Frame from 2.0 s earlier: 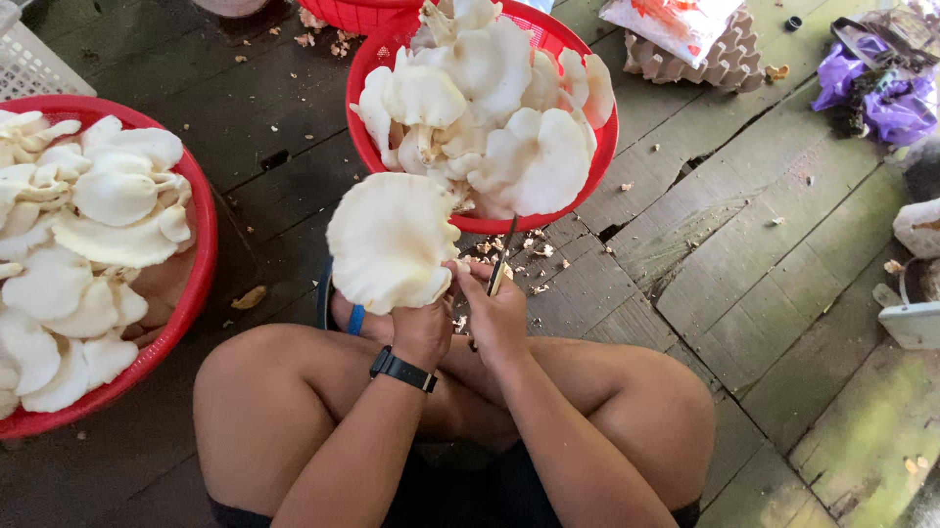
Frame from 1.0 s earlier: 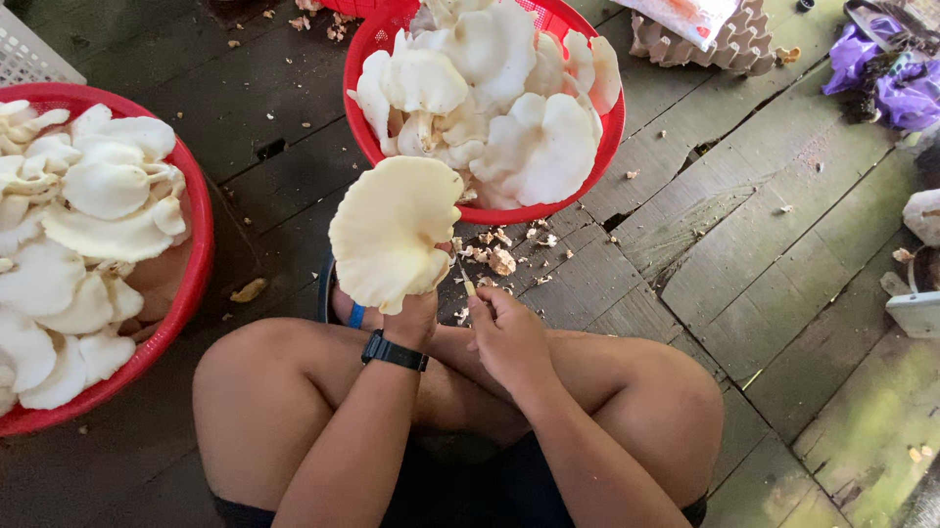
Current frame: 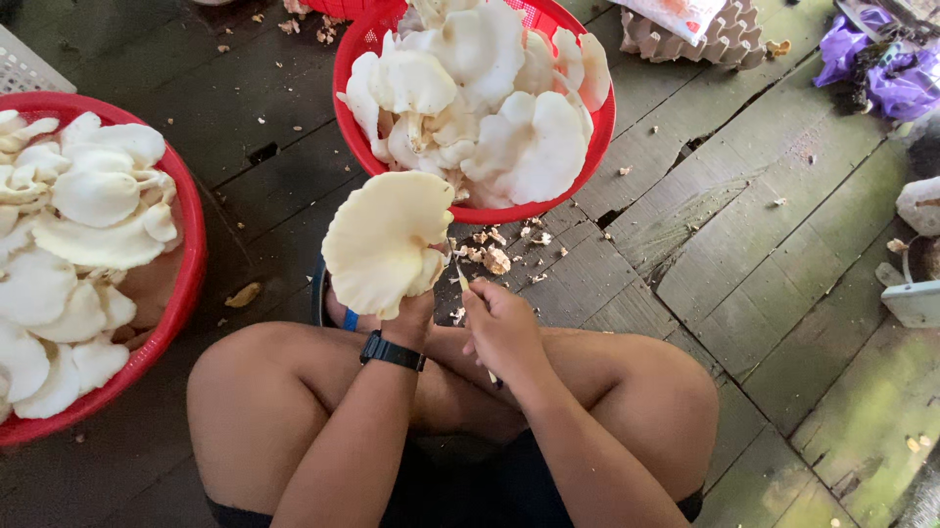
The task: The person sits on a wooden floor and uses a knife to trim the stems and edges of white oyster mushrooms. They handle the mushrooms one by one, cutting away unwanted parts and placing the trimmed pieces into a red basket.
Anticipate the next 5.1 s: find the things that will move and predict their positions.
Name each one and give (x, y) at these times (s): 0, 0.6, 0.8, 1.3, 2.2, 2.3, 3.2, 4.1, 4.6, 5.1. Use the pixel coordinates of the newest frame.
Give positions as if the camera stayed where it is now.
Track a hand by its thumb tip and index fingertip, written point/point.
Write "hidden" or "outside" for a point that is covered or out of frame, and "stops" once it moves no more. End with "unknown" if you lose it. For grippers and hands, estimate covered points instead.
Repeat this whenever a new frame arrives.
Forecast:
small knife with pale handle: (463, 282) (464, 275) (476, 283) (480, 273) (491, 271) (488, 269) (194, 242) (42, 279) (198, 245) (455, 162)
large fan-shaped oyster mushroom: (386, 242) (379, 239) (361, 224) (415, 219) (428, 233) (421, 237) (90, 246) outside outside outside
left hand: (388, 288)/(407, 267) (403, 258)/(415, 236) (426, 246)/(410, 241) (453, 264)/(452, 263) (439, 262)/(477, 275) (440, 267)/(472, 284) (72, 308)/(78, 299) outside (165, 306)/(162, 293) (413, 181)/(423, 174)
right hand: (467, 304)/(459, 301) (468, 293)/(460, 294) (481, 299)/(476, 295) (456, 282)/(461, 277) (465, 282)/(465, 273) (465, 281)/(463, 273) (184, 278)/(186, 265) (7, 314)/(37, 307) (176, 284)/(190, 286) (429, 181)/(434, 182)

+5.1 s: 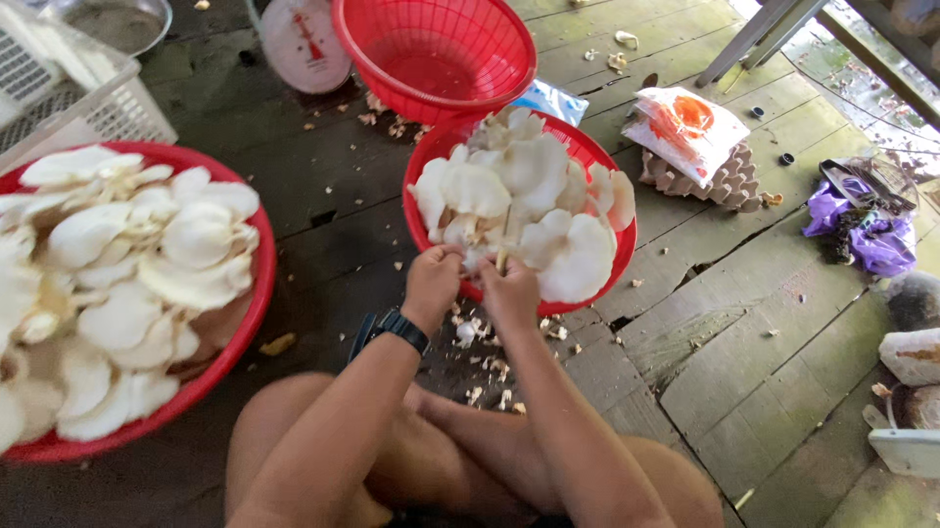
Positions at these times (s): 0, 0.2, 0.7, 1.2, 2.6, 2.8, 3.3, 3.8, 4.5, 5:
small knife with pale handle: (501, 255) (484, 235) (488, 236) (536, 291) (526, 355) (519, 353) (539, 340) (524, 355) stops
small white oyster mushroom cluster: (474, 195) (474, 195) (465, 197) (474, 259) (495, 417) (482, 410) (480, 400) (488, 383) (500, 365) (507, 358)
left hand: (459, 264)/(468, 259) (455, 246)/(462, 239) (461, 238)/(467, 233) (505, 292)/(498, 278) (496, 353)/(506, 359) (499, 392)/(510, 379) (489, 372)/(493, 370) (489, 367)/(498, 367) (499, 345)/(511, 342) (492, 346)/(503, 343)
right hand: (477, 268)/(479, 269) (456, 249)/(470, 253) (472, 240)/(481, 259) (507, 304)/(514, 285) (514, 383)/(505, 371) (505, 381)/(500, 368) (537, 352)/(530, 343) (542, 373)/(528, 357) (524, 378)/(527, 360) (523, 372)/(526, 356)

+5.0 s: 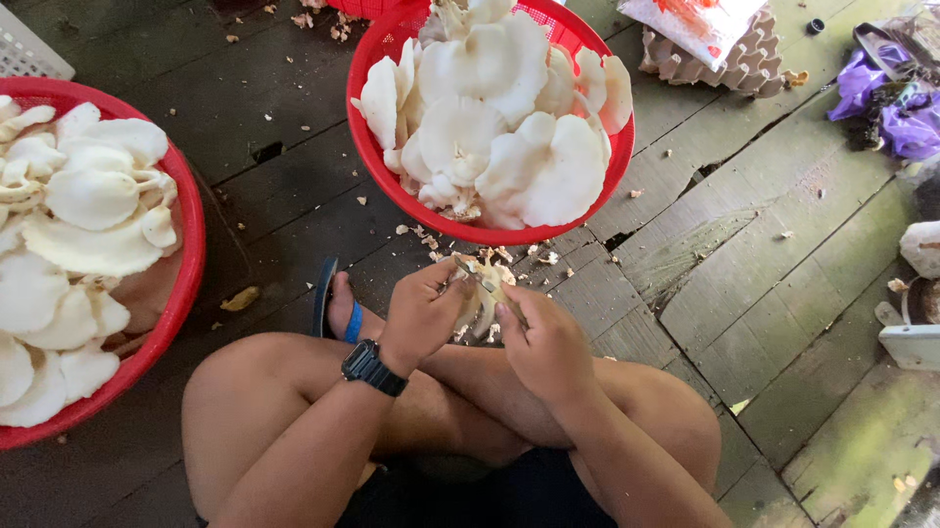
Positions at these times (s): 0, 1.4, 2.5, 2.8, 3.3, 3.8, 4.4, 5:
small knife with pale handle: (496, 293) (503, 292) (505, 333) (502, 341) (503, 346) (507, 339) (511, 328) (518, 324)
small white oyster mushroom cluster: (480, 299) (488, 291) (472, 355) (466, 379) (459, 390) (452, 391) (452, 396) (451, 406)
left hand: (465, 286)/(478, 281) (469, 282)/(478, 273) (471, 328)/(483, 316) (467, 337)/(482, 329) (469, 355)/(480, 351) (471, 353)/(481, 349) (476, 352)/(485, 350) (480, 367)/(489, 364)
right hand: (502, 312)/(505, 293) (507, 309)/(511, 292) (513, 347)/(503, 327) (513, 354)/(509, 334) (515, 356)/(503, 336) (517, 351)/(509, 332) (520, 343)/(513, 322) (524, 338)/(510, 317)

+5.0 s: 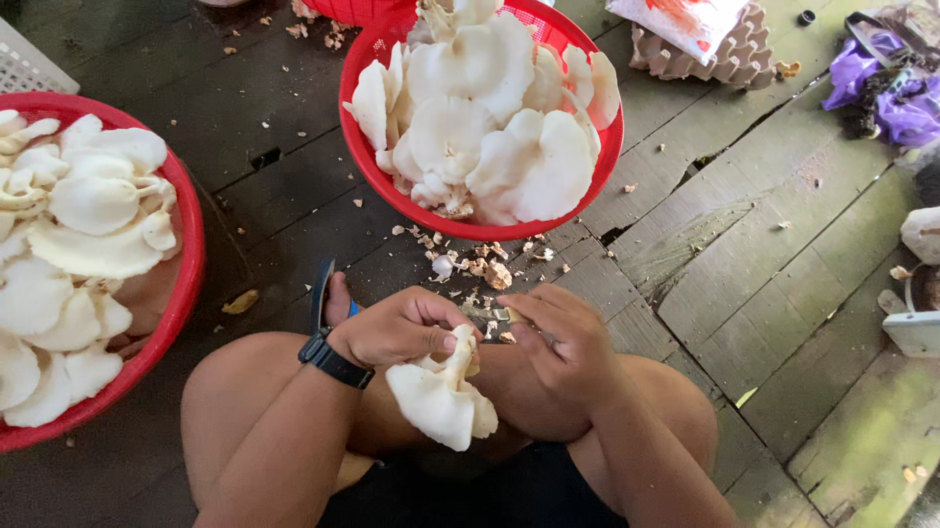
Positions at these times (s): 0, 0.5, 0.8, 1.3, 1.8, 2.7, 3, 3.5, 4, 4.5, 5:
small knife with pale handle: (505, 314) (488, 301) (498, 289) (449, 200) (105, 176) (6, 169) (260, 201) (537, 207) (587, 88) (537, 99) (549, 86)
small white oyster mushroom cluster: (442, 396) (455, 348) (451, 345) (339, 273) outside outside outside hidden hidden hidden hidden
lobed white oyster mushroom cluster: (535, 163) (535, 163) (535, 163) (535, 163) (535, 163) (535, 163) (535, 163) (535, 163) (535, 163) (540, 173) (554, 168)
left hand: (470, 357)/(480, 355) (472, 323)/(474, 305) (456, 310)/(475, 278) (257, 232)/(323, 236) outside outside (86, 169)/(66, 145) (481, 225)/(479, 221) (516, 137)/(512, 129) (529, 149)/(524, 137) (531, 145)/(535, 140)
right hand: (512, 326)/(498, 307) (471, 317)/(475, 291) (475, 298)/(475, 288) (423, 227)/(422, 225) (82, 213)/(92, 218) outside/(13, 207) (231, 229)/(253, 258) (510, 227)/(511, 229) (571, 101)/(573, 111) (532, 126)/(539, 132) (546, 127)/(547, 124)

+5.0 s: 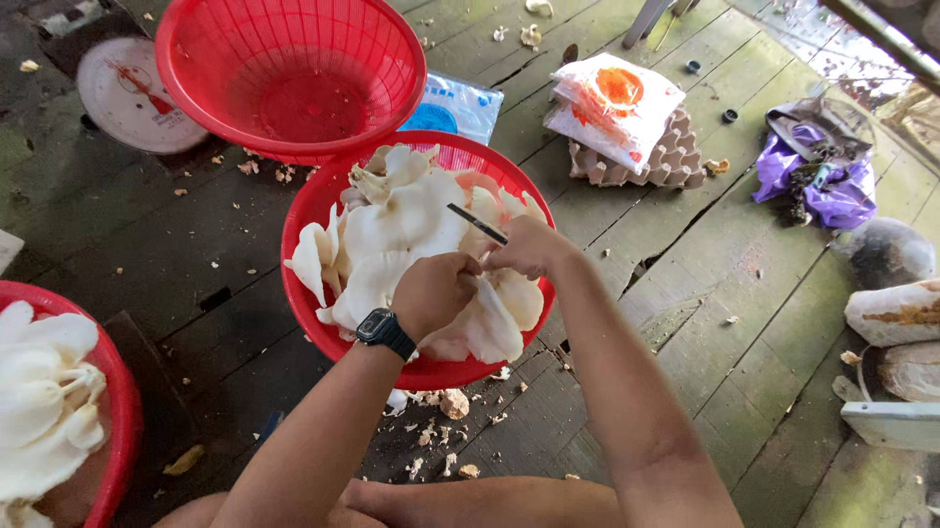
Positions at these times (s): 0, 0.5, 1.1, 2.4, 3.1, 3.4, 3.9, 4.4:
small knife with pale handle: (485, 227) (490, 245) (504, 280) (439, 433) (449, 462) (475, 406) (444, 413) (442, 415)
lobed white oyster mushroom cluster: (493, 311) (500, 315) (506, 350) (391, 510) outside (425, 474) (403, 439) (407, 459)
left hand: (471, 287)/(476, 279) (471, 312)/(475, 300) (461, 351)/(475, 342) (395, 474)/(407, 476) (419, 524)/(425, 508) (416, 479)/(415, 456) (413, 453)/(397, 445) (413, 485)/(408, 453)
right hand: (485, 267)/(487, 259) (490, 298)/(500, 287) (511, 324)/(517, 317) (416, 484)/(402, 450) (413, 523)/(407, 495) (458, 434)/(460, 417) (413, 447)/(431, 420) (417, 458)/(417, 435)

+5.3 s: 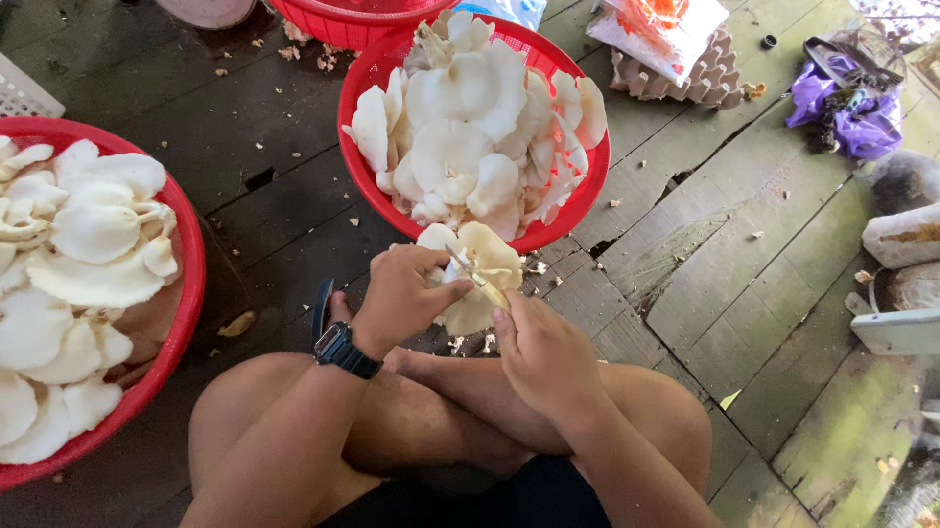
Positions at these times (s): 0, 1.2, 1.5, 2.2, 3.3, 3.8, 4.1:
small knife with pale handle: (483, 283) (476, 277) (474, 284) (477, 311) (483, 299) (472, 300) (467, 300)
lobed white oyster mushroom cluster: (473, 274) (468, 263) (461, 277) (453, 303) (458, 289) stops
left hand: (468, 292)/(453, 275) (457, 279)/(447, 267) (456, 288)/(440, 293) (453, 311)/(445, 295) (455, 299)/(445, 281) (445, 286)/(436, 275) (439, 290)/(437, 276)
right hand: (498, 317)/(503, 305) (495, 310)/(500, 290) (495, 315)/(501, 308) (496, 334)/(497, 350) (499, 326)/(496, 329) (489, 331)/(485, 323) (486, 331)/(483, 320)

